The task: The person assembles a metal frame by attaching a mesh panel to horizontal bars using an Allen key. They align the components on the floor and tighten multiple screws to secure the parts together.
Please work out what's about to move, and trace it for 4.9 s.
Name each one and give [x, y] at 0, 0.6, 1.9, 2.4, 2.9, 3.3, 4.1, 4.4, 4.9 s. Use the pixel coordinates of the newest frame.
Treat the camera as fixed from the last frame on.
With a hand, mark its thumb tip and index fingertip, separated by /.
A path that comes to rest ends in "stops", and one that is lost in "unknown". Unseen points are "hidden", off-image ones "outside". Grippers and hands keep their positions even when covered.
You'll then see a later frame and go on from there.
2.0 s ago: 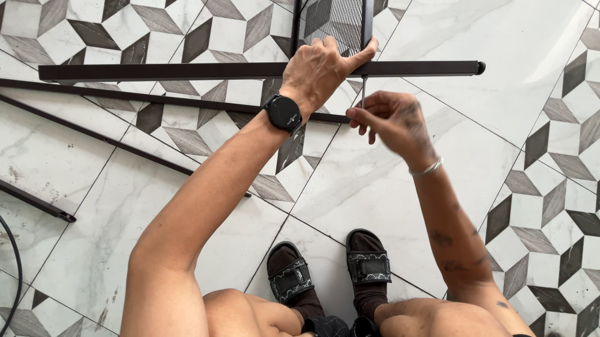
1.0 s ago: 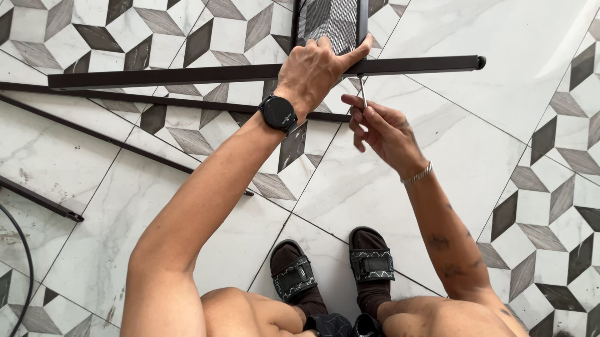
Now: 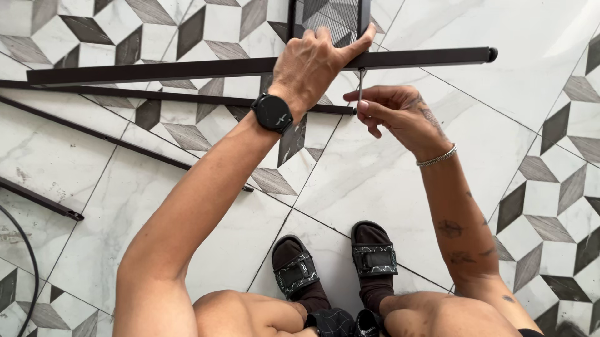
black metal bar: [262, 66] [252, 67] [260, 68] [255, 69] [258, 70] [250, 68] [237, 68] [237, 67] [233, 57]
black mesh panel: [329, 18] [328, 26] [336, 33] [330, 30] [333, 27] [331, 26] [325, 24] stops
silver Allen key: [360, 88] [359, 89] [362, 87] [363, 91] [372, 92] [366, 90] [362, 90] stops
right hand: [361, 104]/[349, 98] [359, 105]/[353, 102] [350, 108]/[352, 89] [363, 110]/[349, 74] [374, 114]/[356, 80] [361, 110]/[351, 86] [349, 106]/[352, 93] [353, 110]/[357, 92] [354, 108]/[344, 94]

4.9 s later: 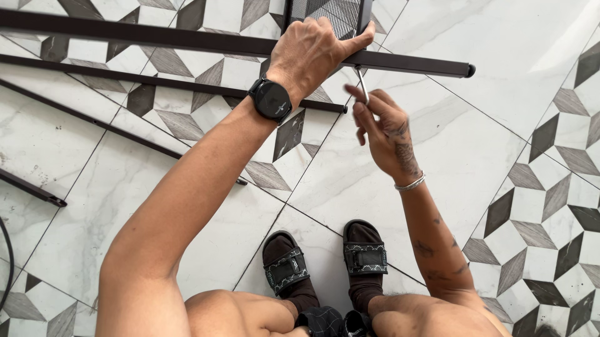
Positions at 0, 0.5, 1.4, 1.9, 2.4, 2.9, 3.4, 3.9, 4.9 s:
black metal bar: [234, 44] [247, 49] [343, 66] [329, 75] [335, 93] [325, 112] [324, 121] [336, 120] [336, 120]
black mesh panel: [328, 13] [325, 15] [329, 11] [333, 17] [347, 35] [344, 68] [338, 76] stops
silver Allen key: [363, 87] [358, 101] [445, 105] [407, 74] [427, 103] [425, 127] [412, 131] [413, 133] [394, 145]
left hand: [324, 37]/[373, 23] [319, 40]/[368, 23] [328, 64]/[374, 32] [336, 68]/[366, 31] [355, 87]/[381, 62] [359, 117]/[383, 93] [348, 130]/[359, 123] [352, 121]/[350, 112] [376, 128]/[368, 143]
right hand: [356, 103]/[346, 89] [373, 106]/[363, 90] [420, 98]/[443, 92] [383, 89]/[409, 54] [402, 109]/[416, 81] [403, 131]/[417, 115] [391, 138]/[408, 132] [393, 138]/[409, 132] [399, 150]/[399, 149]

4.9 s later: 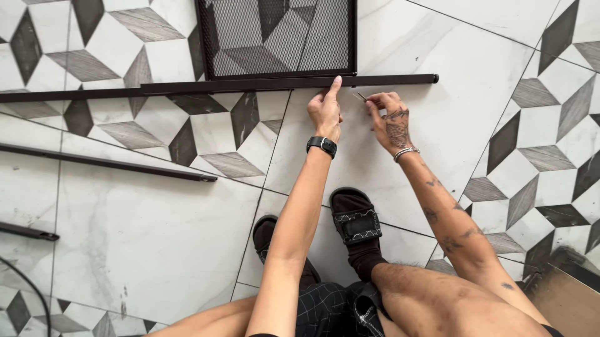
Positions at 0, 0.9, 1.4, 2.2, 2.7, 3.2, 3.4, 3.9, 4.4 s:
black metal bar: [291, 83] [282, 89] [230, 40] [301, 11] [291, 12] [267, 15] [266, 17] [255, 19] [236, 22]
black mesh panel: [278, 36] [278, 36] [283, 25] [292, 16] stops
silver Allen key: [362, 97] [367, 88] [378, 79] [388, 72] [392, 76] [390, 76] [389, 79] stops
left hand: [338, 80]/[333, 101] [324, 77]/[320, 85] [354, 67]/[342, 65] [378, 58]/[369, 51] [387, 57]/[378, 51] [386, 56]/[378, 49] [383, 57]/[377, 51] [380, 58]/[374, 49] [376, 60]/[371, 53]
right hand: [369, 102]/[368, 101] [370, 93]/[371, 91] [381, 83]/[383, 85] [389, 74]/[390, 75] [391, 82]/[389, 85] [385, 83]/[384, 75] [383, 95]/[385, 76] [385, 95]/[383, 80] [385, 93]/[384, 87]

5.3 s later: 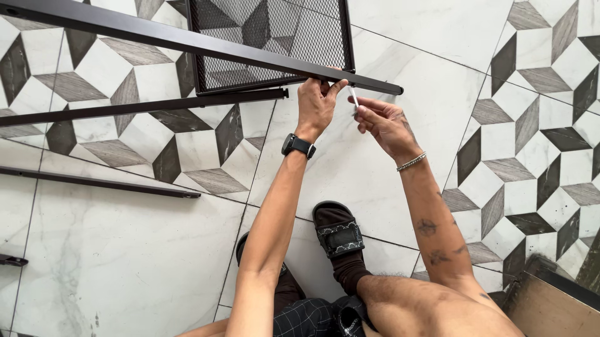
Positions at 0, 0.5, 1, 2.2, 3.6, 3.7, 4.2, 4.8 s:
black metal bar: [214, 47] [213, 47] [210, 47] [207, 47] [215, 61] [213, 62] [208, 64] [204, 62]
right hand: [361, 108]/[351, 100] [356, 105]/[349, 107] [357, 102]/[351, 105] [350, 109]/[345, 95] [357, 109]/[344, 100] [357, 107]/[344, 99] [353, 110]/[343, 97] [346, 103]/[344, 96]

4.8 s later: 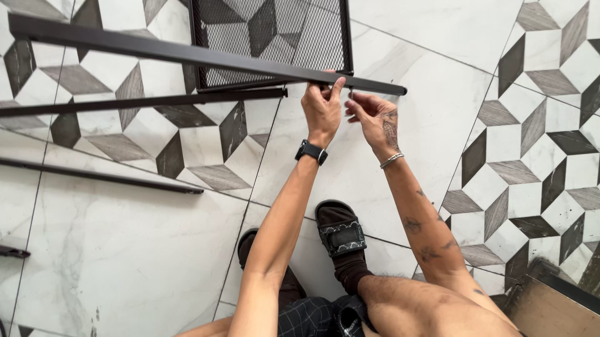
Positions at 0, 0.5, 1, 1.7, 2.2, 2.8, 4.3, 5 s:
right hand: [351, 101]/[350, 95] [356, 113]/[344, 102] [353, 117]/[344, 101] [350, 118]/[341, 102] [346, 118]/[350, 111] [356, 110]/[342, 103] [350, 116]/[344, 99] [341, 118]/[339, 107]

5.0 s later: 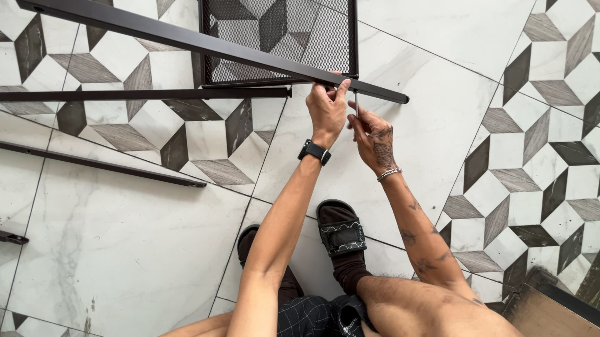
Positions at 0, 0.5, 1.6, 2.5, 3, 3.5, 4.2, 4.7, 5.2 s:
silver Allen key: [357, 106] [356, 111] hidden [357, 120] [359, 112] [356, 103] stops
right hand: [349, 117]/[347, 106] [355, 109]/[346, 108] [340, 116]/[342, 112] [364, 124]/[362, 120] [364, 119]/[362, 114] [358, 113]/[358, 115] [361, 110]/[354, 108] [353, 120]/[347, 107] [352, 117]/[345, 111]

